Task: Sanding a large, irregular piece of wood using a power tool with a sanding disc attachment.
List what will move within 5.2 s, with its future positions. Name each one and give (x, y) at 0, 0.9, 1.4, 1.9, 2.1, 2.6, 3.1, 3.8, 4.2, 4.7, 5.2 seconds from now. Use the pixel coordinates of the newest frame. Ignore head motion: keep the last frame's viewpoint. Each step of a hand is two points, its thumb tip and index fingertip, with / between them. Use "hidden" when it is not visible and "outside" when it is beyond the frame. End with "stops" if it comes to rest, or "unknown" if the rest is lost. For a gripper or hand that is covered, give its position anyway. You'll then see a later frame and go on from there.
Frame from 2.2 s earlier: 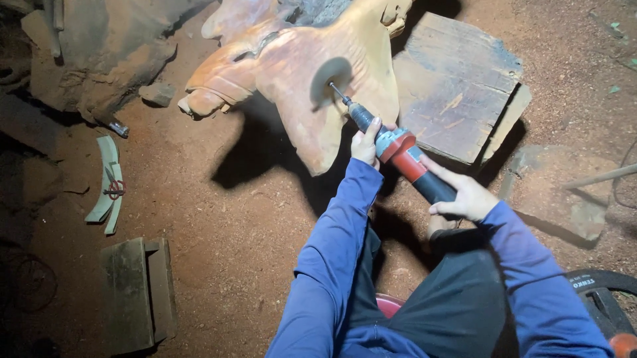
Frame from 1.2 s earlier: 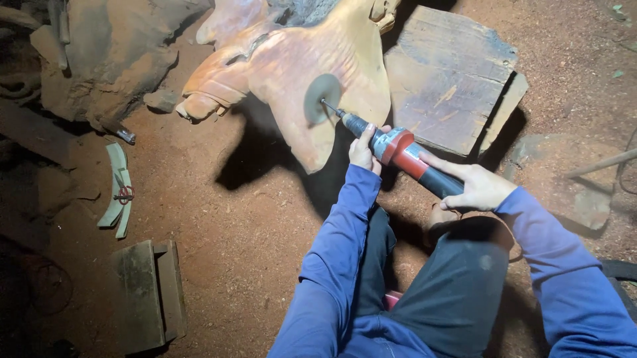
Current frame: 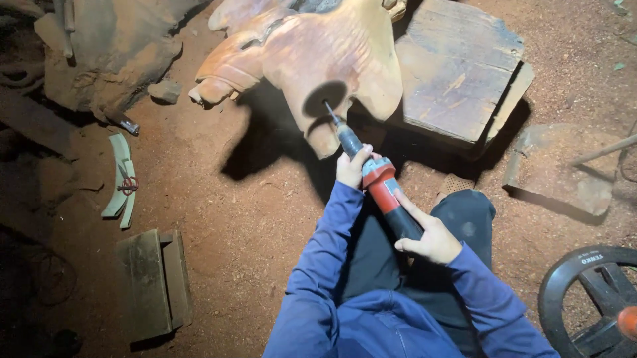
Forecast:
red and black power grinder with sanding disc: (378, 175) (377, 207) (372, 219) (369, 221) (364, 219) (362, 217) (365, 217) (359, 212) (366, 209) (365, 212) (373, 210)
left hand: (373, 146)/(370, 146) (368, 180)/(369, 183) (359, 196)/(367, 201) (354, 199)/(357, 200) (347, 199)/(353, 200) (345, 198)/(350, 200) (348, 196)/(356, 196) (340, 193)/(349, 194) (358, 181)/(359, 182) (356, 187)/(353, 186) (371, 187)/(365, 181)
right hand: (394, 250)/(395, 196) (402, 281)/(400, 225) (408, 290)/(396, 234) (408, 288)/(392, 238) (404, 282)/(388, 235) (403, 284)/(383, 233) (404, 282)/(387, 235) (396, 274)/(378, 226) (385, 281)/(387, 227) (385, 282)/(386, 230) (379, 283)/(391, 232)

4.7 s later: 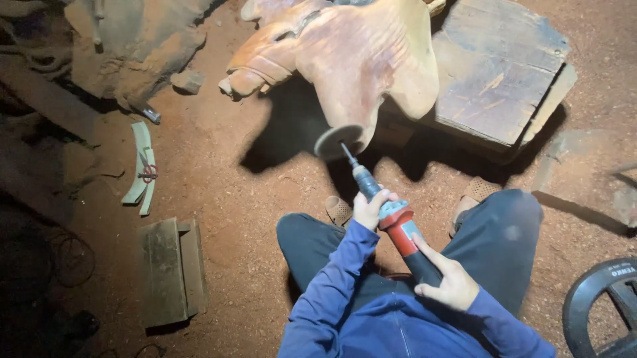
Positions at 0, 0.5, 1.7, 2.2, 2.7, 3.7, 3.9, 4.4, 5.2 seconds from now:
red and black power grinder with sanding disc: (395, 216) (403, 214) (397, 184) (460, 184) (469, 182) (414, 149) (412, 138) (412, 139) (399, 142)
left hand: (387, 189)/(382, 188) (403, 190)/(395, 184) (394, 160)/(388, 159) (393, 301)/(430, 294) (429, 177)/(428, 168) (403, 108)/(411, 116) (403, 95)/(410, 104) (406, 104)/(410, 113) (397, 110)/(392, 108)
right hand: (414, 289)/(416, 235) (407, 289)/(421, 238) (405, 253)/(429, 197) (447, 258)/(447, 226) (462, 207)/(484, 157) (414, 213)/(431, 161) (414, 208)/(428, 154) (423, 206)/(433, 151) (407, 209)/(418, 152)

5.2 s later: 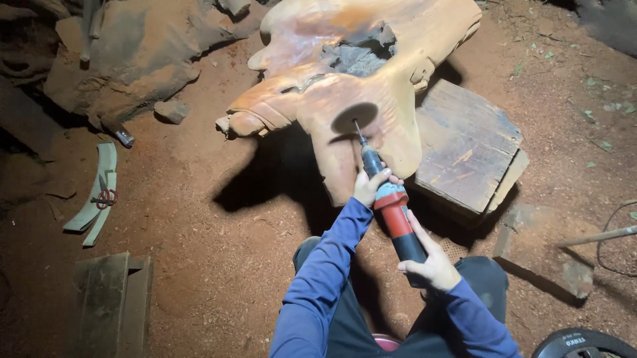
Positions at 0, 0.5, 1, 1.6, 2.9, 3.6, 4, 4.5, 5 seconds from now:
red and black power grinder with sanding disc: (390, 199) (387, 214) (394, 222) (393, 239) (383, 254) (374, 258) (350, 238) (372, 251) (357, 248)
left hand: (389, 170)/(383, 167) (388, 186)/(381, 182) (397, 195)/(389, 188) (398, 215)/(389, 208) (378, 218)/(387, 234) (367, 220)/(374, 228) (338, 202)/(343, 206) (365, 211)/(368, 216) (347, 210)/(351, 212)
right hand: (397, 266)/(408, 211) (395, 284)/(407, 228) (398, 292)/(415, 234) (398, 312)/(414, 254) (390, 327)/(402, 271) (389, 332)/(393, 273) (368, 306)/(369, 250) (384, 334)/(393, 279) (378, 330)/(382, 270)

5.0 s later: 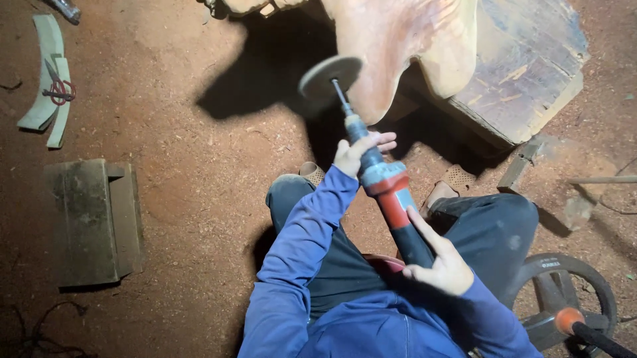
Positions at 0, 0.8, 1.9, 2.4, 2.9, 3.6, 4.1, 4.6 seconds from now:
red and black power grinder with sanding disc: (385, 182) (389, 189) (385, 167) (372, 158) (370, 157) (385, 178) (384, 155) (383, 140)
left hand: (379, 135)/(381, 138) (382, 146)/(388, 131) (373, 117)/(382, 129) (356, 114)/(367, 129) (355, 115)/(368, 129) (369, 134)/(380, 148) (366, 117)/(376, 125) (364, 102)/(376, 107)
right hand: (402, 270)/(411, 208) (406, 276)/(414, 217) (398, 258)/(403, 199) (394, 246)/(389, 188) (392, 243)/(388, 185) (409, 265)/(405, 206) (412, 247)/(407, 183) (416, 231)/(403, 166)

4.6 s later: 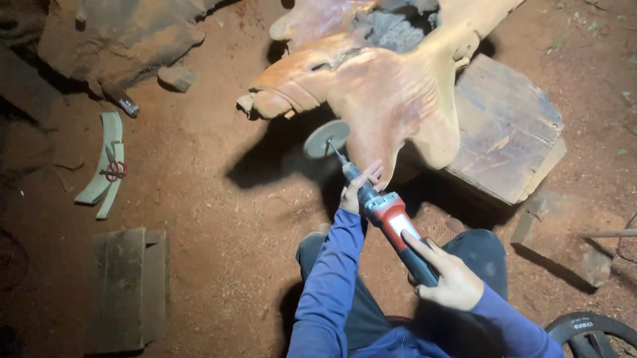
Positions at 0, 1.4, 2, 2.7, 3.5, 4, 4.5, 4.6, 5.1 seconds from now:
red and black power grinder with sanding disc: (385, 209) (384, 179) (389, 171) (390, 161) (392, 156) (394, 161) (397, 164) (397, 168) (394, 173)
left hand: (366, 179)/(377, 181) (361, 152)/(374, 159) (362, 147)/(373, 154) (363, 132)/(366, 131) (361, 138)/(373, 133) (365, 140)/(377, 133) (369, 141)/(379, 138) (369, 144)/(379, 139) (367, 151)/(388, 143)
right hand: (423, 291)/(404, 231) (430, 252)/(407, 199) (443, 240)/(413, 185) (438, 227)/(419, 176) (454, 218)/(422, 170) (452, 228)/(425, 179) (452, 232)/(427, 182) (453, 235)/(426, 183) (452, 241)/(422, 191)

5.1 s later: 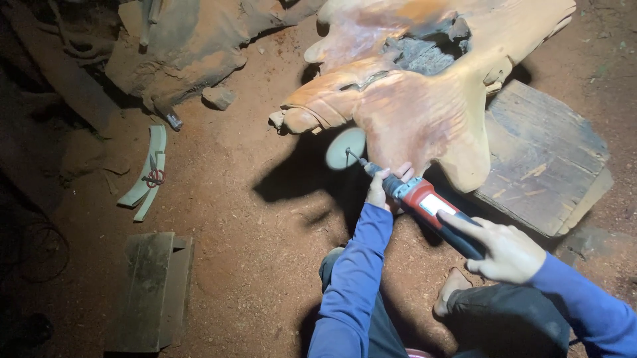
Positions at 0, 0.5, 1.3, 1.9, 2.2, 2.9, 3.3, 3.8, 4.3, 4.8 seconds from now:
red and black power grinder with sanding disc: (414, 193) (413, 210) (405, 218) (404, 226) (409, 231) (406, 234) (405, 234) (411, 244) (406, 222) (412, 206)
left hand: (388, 170)/(410, 164) (388, 183)/(405, 176) (385, 186)/(399, 184) (383, 194)/(400, 189) (389, 199)/(401, 206) (387, 201)/(393, 208) (387, 202)/(398, 208) (390, 212)/(406, 219) (387, 192)/(407, 194) (389, 176)/(401, 182)
right hand: (472, 267)/(441, 213) (459, 295)/(437, 235) (442, 301)/(426, 241) (441, 310)/(428, 253) (451, 320)/(432, 263) (438, 314)/(428, 258) (443, 313)/(427, 259) (457, 332)/(439, 273) (448, 302)/(428, 245) (460, 288)/(435, 231)

